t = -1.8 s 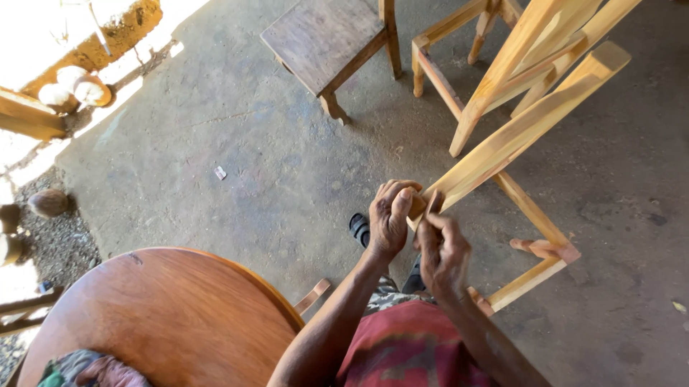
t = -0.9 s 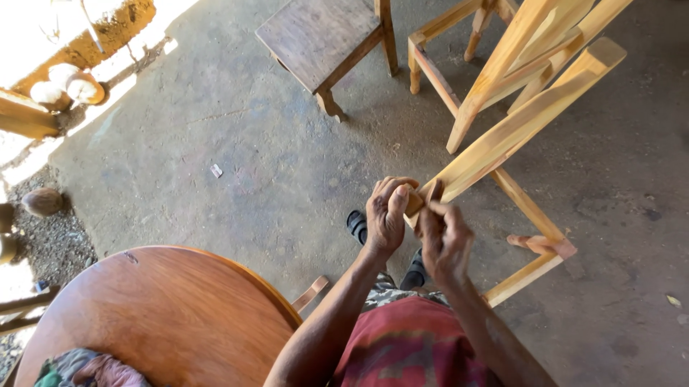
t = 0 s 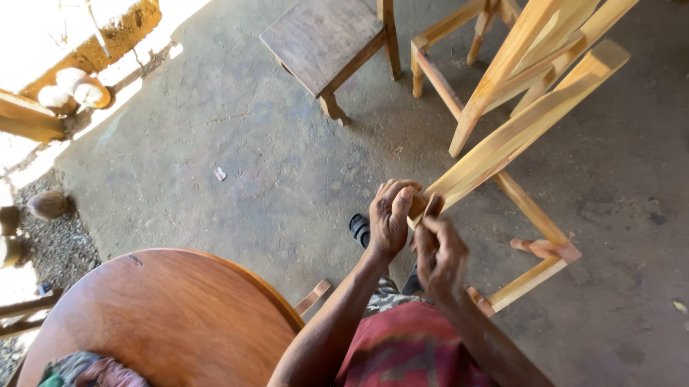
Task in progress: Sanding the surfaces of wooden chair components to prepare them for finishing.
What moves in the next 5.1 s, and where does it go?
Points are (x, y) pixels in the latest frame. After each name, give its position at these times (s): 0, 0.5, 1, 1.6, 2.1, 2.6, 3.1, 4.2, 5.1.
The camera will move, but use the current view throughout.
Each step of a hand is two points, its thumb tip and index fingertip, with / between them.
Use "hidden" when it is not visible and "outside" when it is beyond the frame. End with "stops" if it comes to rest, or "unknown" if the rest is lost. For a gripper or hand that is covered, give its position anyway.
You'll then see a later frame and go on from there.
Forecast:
folded brown sandpaper: (433, 205) (432, 204) (434, 193) (438, 200) (439, 180) (431, 187) (431, 174) (441, 177) (433, 206)
right hand: (420, 223)/(422, 218) (418, 224)/(422, 219) (418, 217)/(419, 214) (427, 220)/(429, 214) (433, 206)/(434, 202) (437, 201)/(446, 196) (440, 201)/(439, 182) (429, 215)/(431, 201) (424, 227)/(427, 214)

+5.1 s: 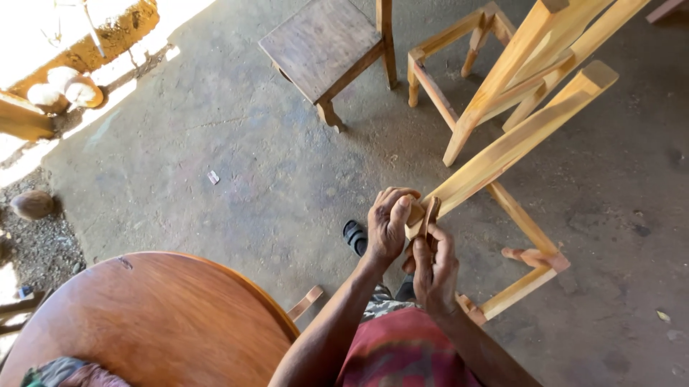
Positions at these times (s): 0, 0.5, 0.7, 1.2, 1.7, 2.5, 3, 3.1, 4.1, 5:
unfinished pale wooden chair frame: (497, 161) (495, 161) (493, 158) (491, 158) (485, 146) (497, 151) (496, 153) (498, 155) (490, 155) (482, 151)
folded brown sandpaper: (431, 213) (416, 209) (416, 202) (421, 198) (431, 187) (419, 187) (427, 200) (422, 191) (418, 185) (411, 186)
left hand: (406, 194)/(415, 190) (399, 194)/(418, 191) (399, 192)/(418, 192) (400, 193)/(417, 190) (407, 205)/(412, 181) (408, 205)/(412, 188) (406, 206)/(409, 190) (407, 207)/(409, 191) (411, 209)/(414, 193) (411, 216)/(394, 210)
right hand: (421, 234)/(424, 220) (416, 229)/(419, 219) (414, 235)/(416, 225) (425, 225)/(428, 212) (438, 212)/(433, 199) (436, 209)/(427, 201) (436, 222)/(430, 211) (435, 215)/(429, 204) (430, 191)/(426, 185) (425, 201)/(413, 185)

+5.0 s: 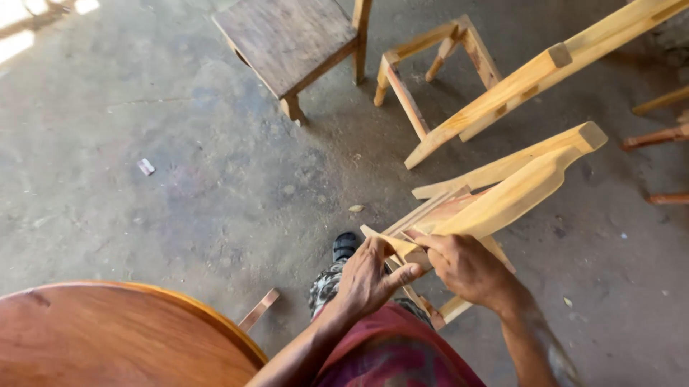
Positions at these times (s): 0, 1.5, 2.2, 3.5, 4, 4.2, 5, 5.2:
unfinished pale wooden chair frame: (490, 206) (482, 202) (476, 207) (476, 204) (475, 200) (480, 202) (482, 209) (488, 211)
folded brown sandpaper: (415, 234) (420, 248) (415, 248) (405, 239) (412, 247) (404, 236) (422, 276) (412, 261)
left hand: (417, 272)/(389, 251) (405, 280)/(383, 272) (402, 285)/(381, 276) (404, 284)/(382, 276) (400, 282)/(389, 273) (401, 283)/(388, 272) (404, 285)/(381, 275) (404, 288)/(378, 277)
right hand: (432, 255)/(415, 233) (434, 283)/(415, 232) (426, 278)/(411, 233) (425, 270)/(409, 231) (423, 270)/(408, 241) (415, 259)/(403, 238) (445, 303)/(429, 282) (436, 296)/(422, 274)

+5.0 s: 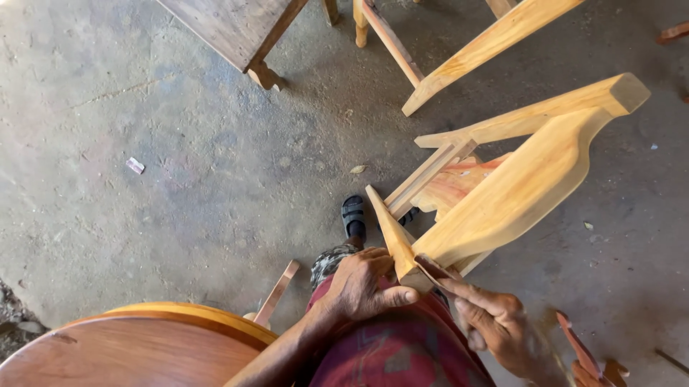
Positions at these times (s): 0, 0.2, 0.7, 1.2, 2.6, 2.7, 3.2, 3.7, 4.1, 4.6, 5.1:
unfinished pale wooden chair frame: (495, 196) (502, 196) (506, 192) (506, 196) (496, 196) (497, 197) (512, 200) (554, 195) (561, 189) stops
folded brown sandpaper: (433, 270) (420, 254) (435, 260) (426, 260) (438, 238) (433, 264) (424, 244) (458, 265) (492, 296) (466, 270) (447, 256)
left hand: (414, 299)/(389, 275) (415, 300)/(386, 277) (418, 299)/(388, 276) (418, 301)/(391, 278) (413, 301)/(386, 279) (415, 300)/(387, 278) (422, 294)/(386, 278) (436, 280)/(410, 244) (439, 291)/(421, 257) stops
right hand: (459, 299)/(440, 273) (449, 290)/(432, 266) (451, 294)/(440, 270) (448, 291)/(435, 268) (453, 276)/(448, 254) (444, 292)/(441, 270) (449, 280)/(440, 253) (471, 297)/(468, 273) (498, 319)/(498, 289) (473, 307)/(467, 276) (467, 292)/(451, 261)

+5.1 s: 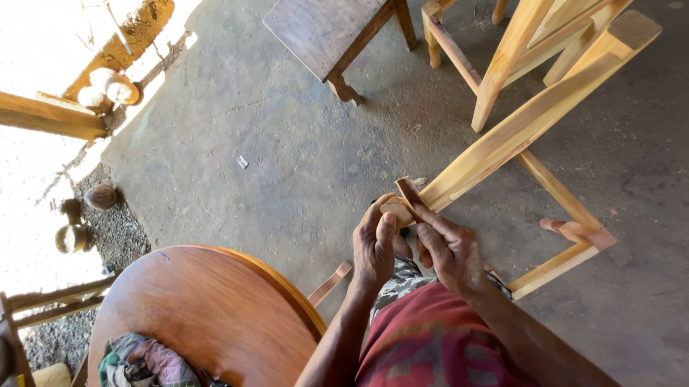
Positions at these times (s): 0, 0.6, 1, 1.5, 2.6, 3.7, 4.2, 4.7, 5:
unfinished pale wooden chair frame: (517, 131) (514, 135) (513, 136) (515, 141) (508, 144) (506, 146) (503, 150) (490, 156) (493, 157)
folded brown sandpaper: (408, 193) (410, 206) (406, 190) (416, 210) (413, 188) (408, 206) (418, 182) (422, 206) (424, 203)
right hand: (423, 228)/(415, 202) (431, 231)/(418, 212) (420, 226)/(413, 201) (424, 245)/(421, 214) (420, 229)/(417, 203) (423, 231)/(412, 214) (429, 217)/(427, 194) (440, 227)/(434, 208) (438, 224)/(435, 201)

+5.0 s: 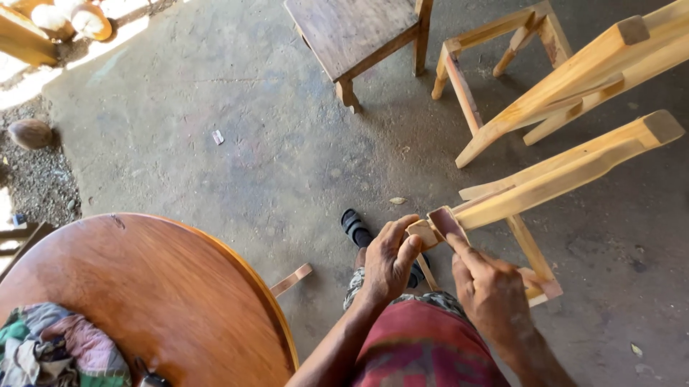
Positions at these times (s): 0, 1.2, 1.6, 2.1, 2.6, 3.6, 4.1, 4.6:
folded brown sandpaper: (446, 224) (433, 218) (432, 224) (424, 211) (434, 230) (449, 214) (453, 201) (432, 212)
right hand: (457, 247)/(457, 224) (446, 244)/(441, 227) (446, 252)/(433, 235) (439, 246)/(428, 227) (448, 259)/(439, 237) (465, 239)/(461, 219) (466, 234)/(464, 211) (443, 242)/(445, 220)

